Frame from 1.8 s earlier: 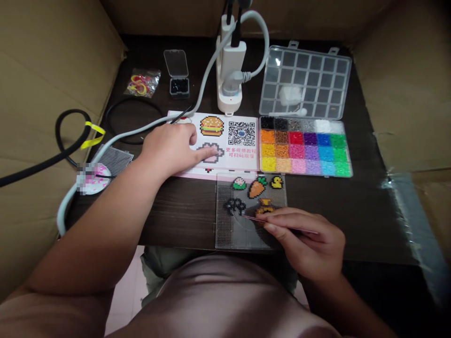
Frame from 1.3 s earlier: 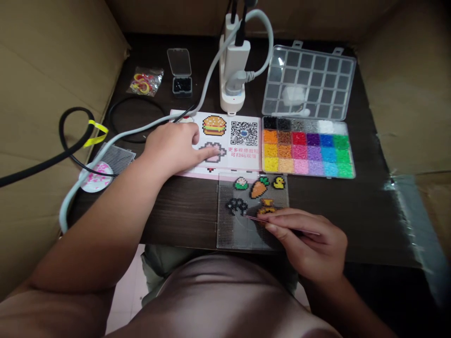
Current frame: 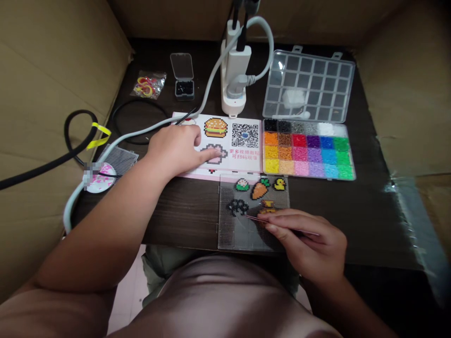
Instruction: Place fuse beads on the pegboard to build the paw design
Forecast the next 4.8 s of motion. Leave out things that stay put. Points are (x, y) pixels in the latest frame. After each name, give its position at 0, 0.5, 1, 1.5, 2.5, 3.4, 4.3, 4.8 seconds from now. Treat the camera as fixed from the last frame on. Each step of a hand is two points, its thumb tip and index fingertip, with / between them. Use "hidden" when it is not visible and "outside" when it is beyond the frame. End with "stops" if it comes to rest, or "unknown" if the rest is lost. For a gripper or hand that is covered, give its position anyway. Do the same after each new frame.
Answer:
pink metal tweezers: (284, 226) (287, 224) (306, 225) (283, 231) (277, 230) (283, 230) (284, 236) (285, 236)
right hand: (267, 221)/(265, 223) (272, 218)/(272, 222) (288, 218)/(292, 221) (267, 221)/(261, 222) (262, 219)/(254, 220) (269, 220)/(265, 223) (268, 226)/(262, 232) (269, 225)/(264, 230)

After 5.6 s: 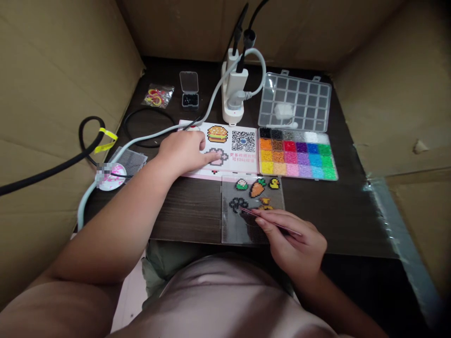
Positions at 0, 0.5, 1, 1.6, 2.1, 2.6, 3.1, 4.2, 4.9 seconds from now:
left hand: (221, 158)/(202, 152) (220, 157)/(201, 152) (218, 155)/(200, 152) (216, 161)/(200, 152) (216, 162)/(200, 152) (216, 163)/(200, 152) (215, 163)/(200, 152) (216, 161)/(200, 152) (213, 153)/(199, 152)

